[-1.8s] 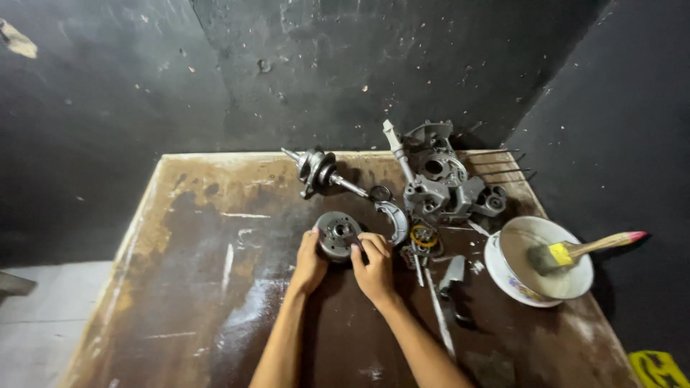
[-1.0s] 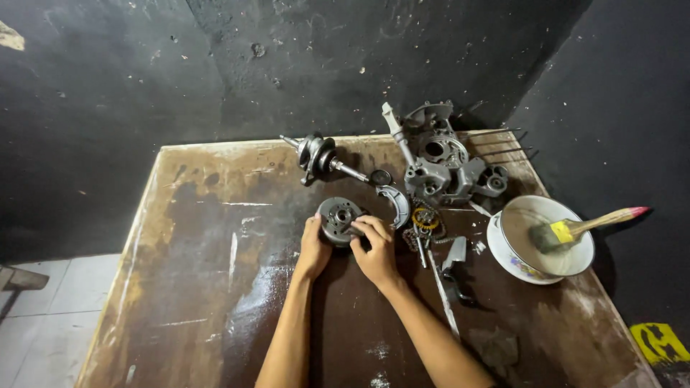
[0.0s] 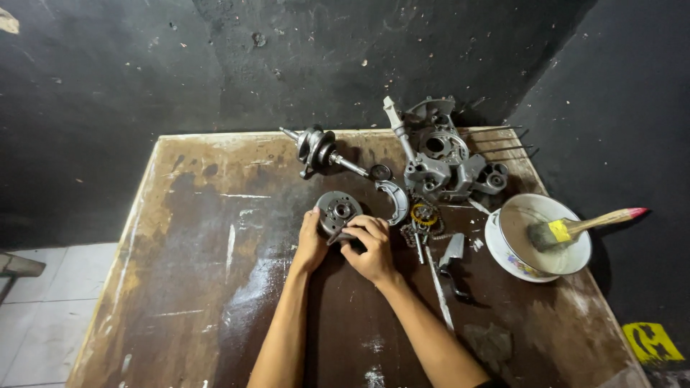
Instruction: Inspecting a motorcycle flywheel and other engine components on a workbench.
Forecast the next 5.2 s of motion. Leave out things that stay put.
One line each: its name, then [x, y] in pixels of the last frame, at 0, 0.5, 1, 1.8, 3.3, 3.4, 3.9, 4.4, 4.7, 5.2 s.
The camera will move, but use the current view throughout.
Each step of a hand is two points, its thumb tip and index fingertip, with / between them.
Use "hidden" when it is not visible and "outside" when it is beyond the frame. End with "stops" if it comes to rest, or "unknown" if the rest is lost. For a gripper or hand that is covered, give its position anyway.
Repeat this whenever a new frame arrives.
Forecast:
small dark piece of sandpaper: [341, 235] [347, 230] [341, 232] [334, 235] [347, 226] [353, 226] [350, 227] [350, 229] [349, 229] [344, 232]
right hand: [345, 244]/[346, 231] [344, 240]/[351, 222] [341, 242]/[346, 223] [334, 249]/[340, 228] [342, 234]/[348, 221] [349, 228]/[350, 218] [339, 236]/[352, 216] [340, 238]/[354, 218] [335, 240]/[351, 216] [333, 245]/[346, 224]

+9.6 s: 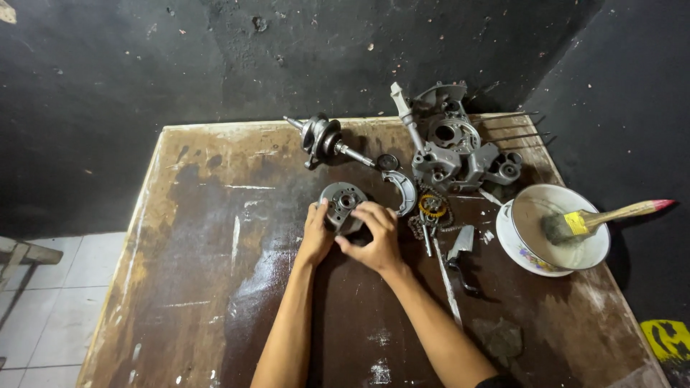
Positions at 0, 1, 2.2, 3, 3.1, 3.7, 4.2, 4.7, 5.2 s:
small dark piece of sandpaper: [349, 224] [353, 219] [343, 226] [350, 223] [359, 217] [358, 218] [345, 228] [356, 224] [362, 206]
right hand: [339, 241]/[353, 216] [337, 242]/[357, 210] [334, 245]/[348, 216] [341, 237]/[354, 213] [354, 222]/[362, 208] [351, 224]/[361, 208] [339, 240]/[349, 221] [343, 236]/[357, 216] [341, 233]/[362, 198]

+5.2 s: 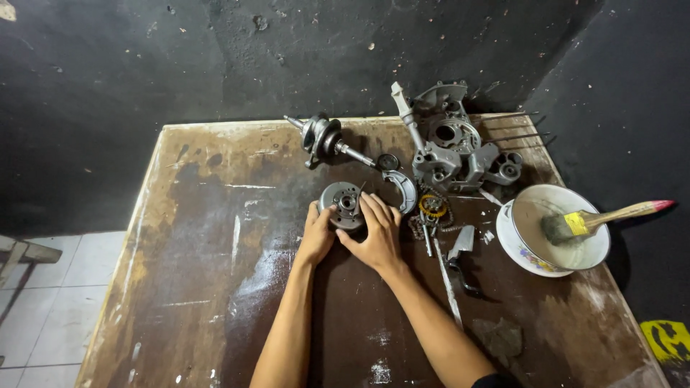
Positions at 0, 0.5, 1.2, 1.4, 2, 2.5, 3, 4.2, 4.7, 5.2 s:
small dark piece of sandpaper: [361, 205] [358, 213] [359, 200] [359, 215] [359, 218] [363, 211] [353, 220] [345, 222] [357, 218] [349, 221]
right hand: [341, 231]/[361, 196] [340, 233]/[357, 204] [341, 237]/[361, 194] [343, 236]/[358, 210] [347, 238]/[359, 207] [342, 235]/[365, 198] [343, 234]/[354, 213] [340, 235]/[349, 215] [351, 223]/[358, 213] [345, 231]/[353, 220]

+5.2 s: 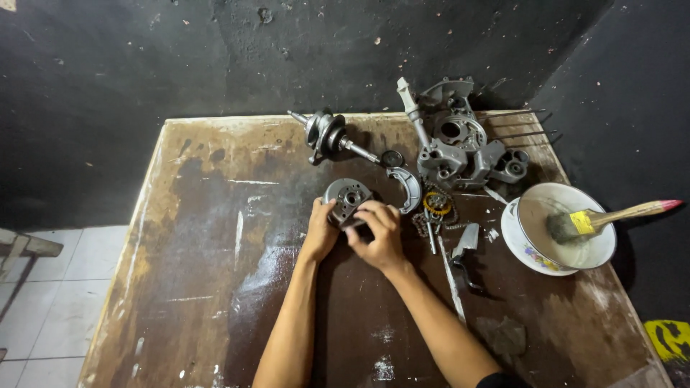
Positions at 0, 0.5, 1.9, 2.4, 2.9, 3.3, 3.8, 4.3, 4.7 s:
small dark piece of sandpaper: [353, 220] [348, 223] [359, 214] [349, 223] [362, 213] [349, 224] [351, 203] [353, 203] [348, 211]
right hand: [349, 229]/[357, 218] [340, 239]/[352, 219] [348, 225]/[362, 209] [343, 234]/[353, 218] [355, 221]/[364, 209] [344, 235]/[353, 217] [339, 241]/[347, 212] [344, 225]/[358, 198] [333, 240]/[346, 210]

